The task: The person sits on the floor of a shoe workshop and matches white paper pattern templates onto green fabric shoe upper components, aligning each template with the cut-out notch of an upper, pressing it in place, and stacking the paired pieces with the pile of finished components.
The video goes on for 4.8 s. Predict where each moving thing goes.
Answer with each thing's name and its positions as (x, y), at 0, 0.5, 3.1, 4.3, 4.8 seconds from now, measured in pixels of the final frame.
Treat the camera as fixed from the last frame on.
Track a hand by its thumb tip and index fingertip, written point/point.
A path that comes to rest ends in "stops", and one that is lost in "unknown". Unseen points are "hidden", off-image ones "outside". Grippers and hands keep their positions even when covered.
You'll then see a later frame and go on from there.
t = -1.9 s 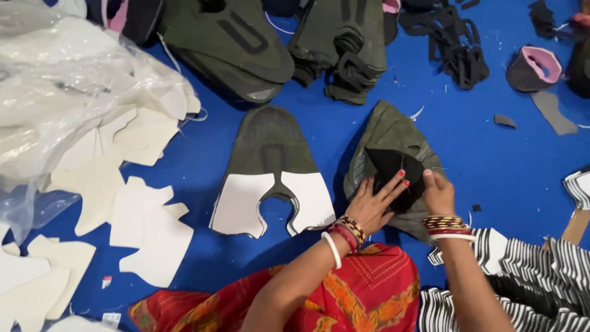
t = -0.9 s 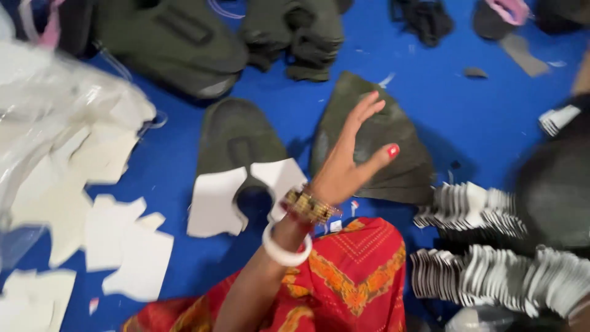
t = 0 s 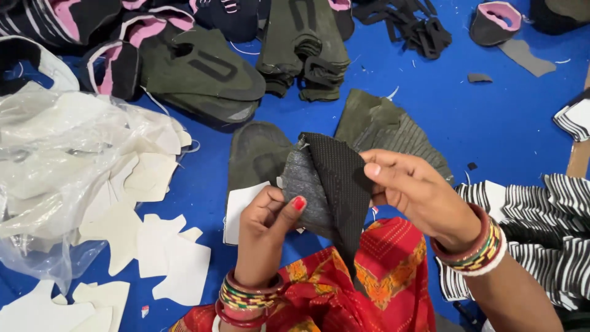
green fabric shoe upper: (318, 194) (285, 181) (217, 269) (303, 214) (276, 180)
green fabric shoe upper: (343, 184) (370, 163) (457, 154) stops
left hand: (299, 203)/(295, 205) (254, 201)/(236, 181) (87, 264)/(92, 221) (264, 264)/(254, 214) (246, 215)/(232, 175)
right hand: (374, 168)/(348, 167) (433, 129)/(419, 130) (307, 261)/(292, 213) (334, 220)/(323, 172) (300, 181)/(296, 146)

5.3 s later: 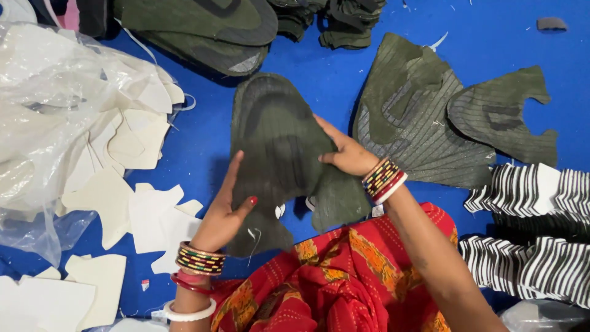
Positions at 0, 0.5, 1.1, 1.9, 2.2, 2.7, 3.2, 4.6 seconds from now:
green fabric shoe upper: (281, 161) (277, 149) (276, 138) (268, 132) stops
white paper template: (155, 217) (155, 217) (155, 217) (155, 217) (155, 217) (244, 209) (352, 152) (312, 159)
left hand: (257, 204)/(243, 155) (249, 179)/(243, 143) (236, 177)/(235, 148) (165, 212)/(122, 209) (127, 223)/(87, 214) (222, 222)/(239, 202) (312, 202)/(298, 174) (310, 198)/(305, 189)
right hand: (320, 161)/(312, 116) (307, 140)/(308, 95) (318, 137)/(306, 120) (353, 169)/(348, 162) (330, 205)/(324, 196) (274, 234)/(266, 205) (378, 160)/(377, 154) (338, 152)/(343, 141)

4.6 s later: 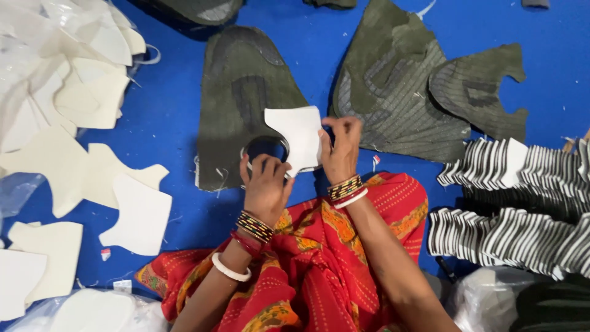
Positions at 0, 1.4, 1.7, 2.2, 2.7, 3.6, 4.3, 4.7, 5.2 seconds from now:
white paper template: (112, 172) (112, 172) (82, 198) (121, 212) (121, 212) (121, 212) (103, 214) (226, 184) (238, 139)
left hand: (292, 178)/(288, 168) (127, 179)/(89, 169) (88, 211)/(68, 197) (101, 157)/(64, 148) (64, 147)/(23, 108) (129, 212)/(86, 195) (133, 236)/(69, 219) (193, 217)/(208, 203) (210, 156)/(204, 148)
right hand: (323, 130)/(329, 118) (276, 151)/(272, 119) (276, 150)/(272, 119) (278, 151)/(273, 120) (280, 150)/(274, 120) (293, 126)/(279, 115) (224, 246)/(215, 243) (256, 208)/(248, 201) (261, 167)/(263, 161)

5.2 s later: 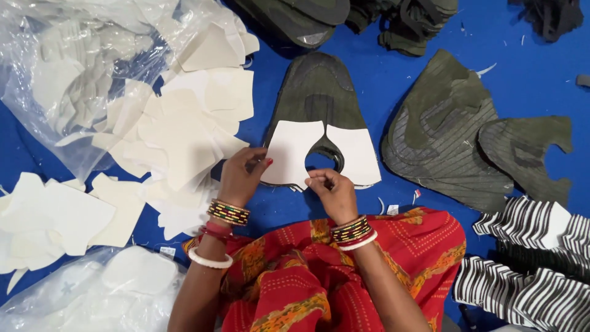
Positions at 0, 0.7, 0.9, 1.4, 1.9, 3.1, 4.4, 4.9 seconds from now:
green fabric shoe upper: (525, 155) (525, 155) (525, 155) (525, 155) (567, 138) (352, 194) (322, 128) (321, 127)
white paper template: (292, 152) (290, 155) (289, 156) (273, 157) (273, 157) (273, 157) hidden hidden
left hand: (270, 160)/(265, 152) (267, 160)/(263, 154) (271, 164)/(262, 148) (333, 177)/(318, 132) (319, 179)/(313, 143) (306, 165)/(319, 148) (288, 145)/(282, 117) (246, 141)/(246, 124)
right hand: (309, 181)/(310, 176) (305, 180)/(308, 176) (301, 182)/(312, 182) (433, 173)/(434, 171) (583, 143)/(575, 151) (394, 196)/(362, 182) (346, 141)/(351, 110) (388, 154)/(386, 134)

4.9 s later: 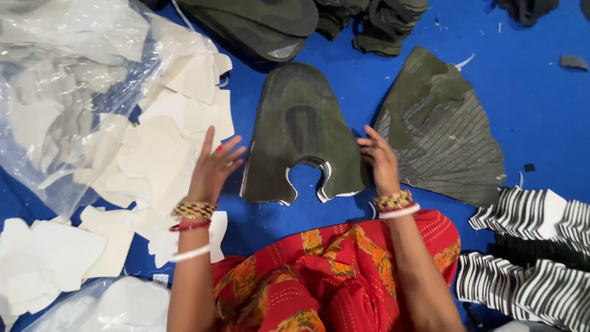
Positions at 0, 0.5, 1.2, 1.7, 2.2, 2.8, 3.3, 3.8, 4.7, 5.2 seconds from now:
white paper template: (157, 161) (169, 190) (348, 187) (345, 162) (341, 165) (339, 163) (344, 164) stops
white paper template: hidden hidden (177, 173) (177, 173) (177, 173) (177, 173) (177, 173) (177, 173) (181, 183) (278, 161)
left hand: (226, 151)/(225, 133) (171, 195)/(157, 183) (320, 207)/(306, 174) (332, 202)/(323, 178) (331, 199)/(326, 182) (332, 198)/(326, 192) (323, 202)/(324, 185) (173, 176)/(163, 140) (157, 167)/(158, 163) (256, 180)/(250, 175)
right hand: (372, 148)/(368, 128) (379, 191)/(380, 178) (377, 201)/(376, 193) (371, 163)/(372, 159) (366, 163)/(367, 159) (362, 166)/(364, 161) (322, 161)/(322, 133) (307, 167)/(311, 138) (318, 214)/(317, 199) (302, 190)/(299, 188)

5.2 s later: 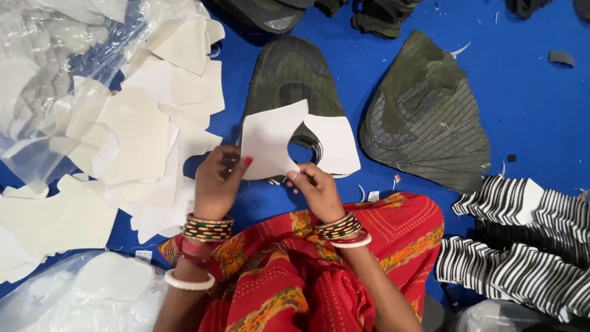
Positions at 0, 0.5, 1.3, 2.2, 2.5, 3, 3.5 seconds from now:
white paper template: (272, 141) (270, 145) (276, 155) stops
green fabric shoe upper: (424, 115) (424, 115) (424, 115) (424, 115) (448, 131) (443, 131) (441, 126)
left hand: (247, 160)/(241, 155) (249, 156)/(242, 150) (250, 155)/(234, 131) (302, 155)/(303, 130) (376, 175)/(385, 154) (395, 169)/(403, 145) (393, 169)/(400, 142)
right hand: (294, 174)/(290, 172) (290, 177)/(290, 171) (292, 176)/(293, 170) (375, 140)/(389, 133) (385, 138)/(393, 138) (407, 140)/(404, 143) (416, 136)/(414, 138)

